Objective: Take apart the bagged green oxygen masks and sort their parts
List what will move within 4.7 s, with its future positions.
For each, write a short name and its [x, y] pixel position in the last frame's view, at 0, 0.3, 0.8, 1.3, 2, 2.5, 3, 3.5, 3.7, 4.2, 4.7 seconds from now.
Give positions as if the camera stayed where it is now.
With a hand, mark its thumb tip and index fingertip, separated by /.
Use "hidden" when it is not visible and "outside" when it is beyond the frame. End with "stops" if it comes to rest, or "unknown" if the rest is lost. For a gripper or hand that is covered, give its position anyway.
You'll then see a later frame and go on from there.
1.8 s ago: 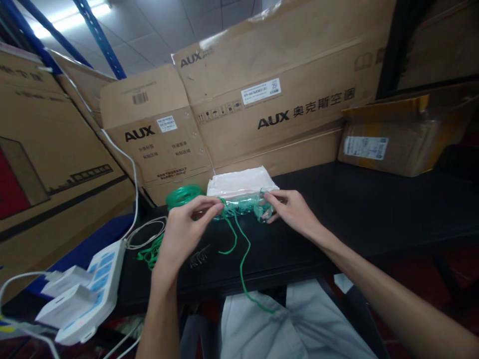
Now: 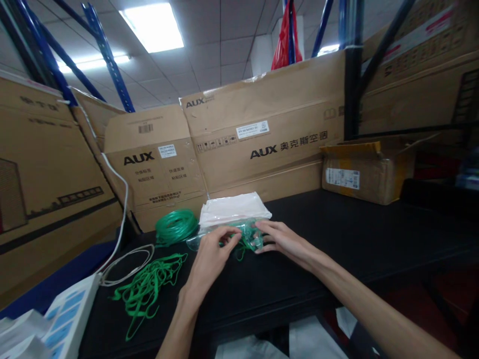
green oxygen mask with elastic strap: [251, 237] [251, 239] [251, 239] [249, 238] [250, 255] [251, 256] [241, 249] [237, 247] [238, 247] [246, 233] [252, 227]
left hand: [239, 236]/[242, 235] [240, 236]/[242, 237] [238, 237]/[241, 239] [238, 238]/[240, 241] [249, 245]/[250, 244] [254, 247]/[250, 244] [243, 242]/[241, 235] [238, 238]/[236, 232] [239, 236]/[237, 233] [236, 227]/[238, 222] [218, 245]/[215, 251]
right hand: [253, 224]/[248, 229] [252, 226]/[252, 230] [252, 227]/[255, 228] [248, 246]/[257, 233] [248, 244]/[246, 244] [248, 245]/[248, 248] [254, 229]/[254, 233] [259, 221]/[260, 225] [257, 224]/[257, 225] [244, 250]/[242, 209] [248, 235]/[248, 210]

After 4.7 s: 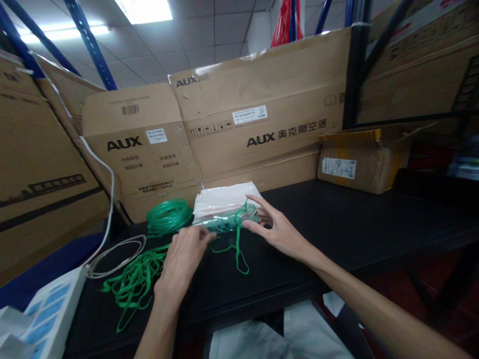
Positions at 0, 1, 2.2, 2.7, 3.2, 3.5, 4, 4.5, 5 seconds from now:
green oxygen mask with elastic strap: [249, 215] [249, 226] [249, 230] [247, 231] [249, 233] [246, 229] [246, 232] [238, 227] [238, 225]
left hand: [213, 234]/[210, 241] [236, 223]/[238, 223] [246, 230]/[243, 214] [245, 228]/[243, 219] [246, 232]/[248, 224] [242, 230]/[242, 222] [241, 233]/[245, 223] [237, 227]/[237, 219] [234, 225]/[234, 218]
right hand: [245, 224]/[245, 198] [247, 214]/[242, 217] [247, 219]/[241, 220] [248, 219]/[247, 212] [246, 226]/[245, 229] [250, 219]/[248, 223] [246, 225]/[244, 229] [260, 210]/[257, 213] [258, 207]/[255, 206]

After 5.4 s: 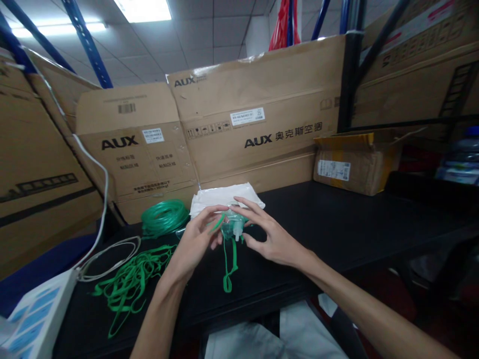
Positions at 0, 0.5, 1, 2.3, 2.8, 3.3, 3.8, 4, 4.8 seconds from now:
green oxygen mask with elastic strap: [234, 225] [250, 204] [267, 197] [261, 210] [261, 208] [285, 186] [318, 200] [309, 250] [273, 268]
small coil of green oxygen tubing: hidden hidden hidden [170, 208] [173, 189] [178, 158] [243, 261] [244, 265] [241, 255]
left hand: [227, 217]/[228, 210] [220, 216]/[221, 206] [220, 218]/[219, 222] [173, 202]/[168, 209] unknown
right hand: [246, 237]/[229, 210] [257, 206]/[249, 197] [272, 190]/[268, 193] [261, 195]/[255, 208] [262, 194]/[259, 205] [292, 171]/[278, 180] [303, 218]/[295, 203] [307, 264]/[286, 252] [265, 284]/[255, 263]

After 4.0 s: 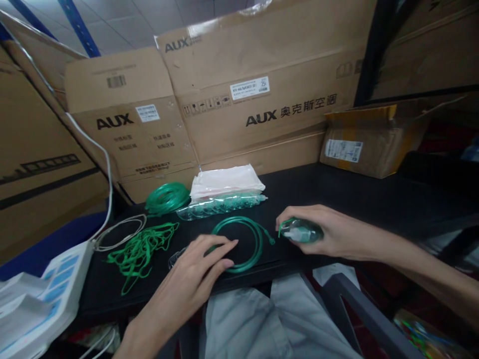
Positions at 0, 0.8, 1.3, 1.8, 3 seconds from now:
green oxygen mask with elastic strap: [302, 231] [266, 247] [264, 246] [267, 246] [263, 232]
small coil of green oxygen tubing: [237, 243] [235, 234] [229, 236] [228, 237] [233, 230]
left hand: [227, 267]/[240, 247] [249, 262]/[251, 253] [230, 261]/[235, 256] [231, 253]/[233, 251] [239, 234]/[244, 233]
right hand: [298, 244]/[278, 233] [257, 260]/[249, 242] [256, 256]/[245, 241] [259, 253]/[249, 238] [254, 247]/[247, 237]

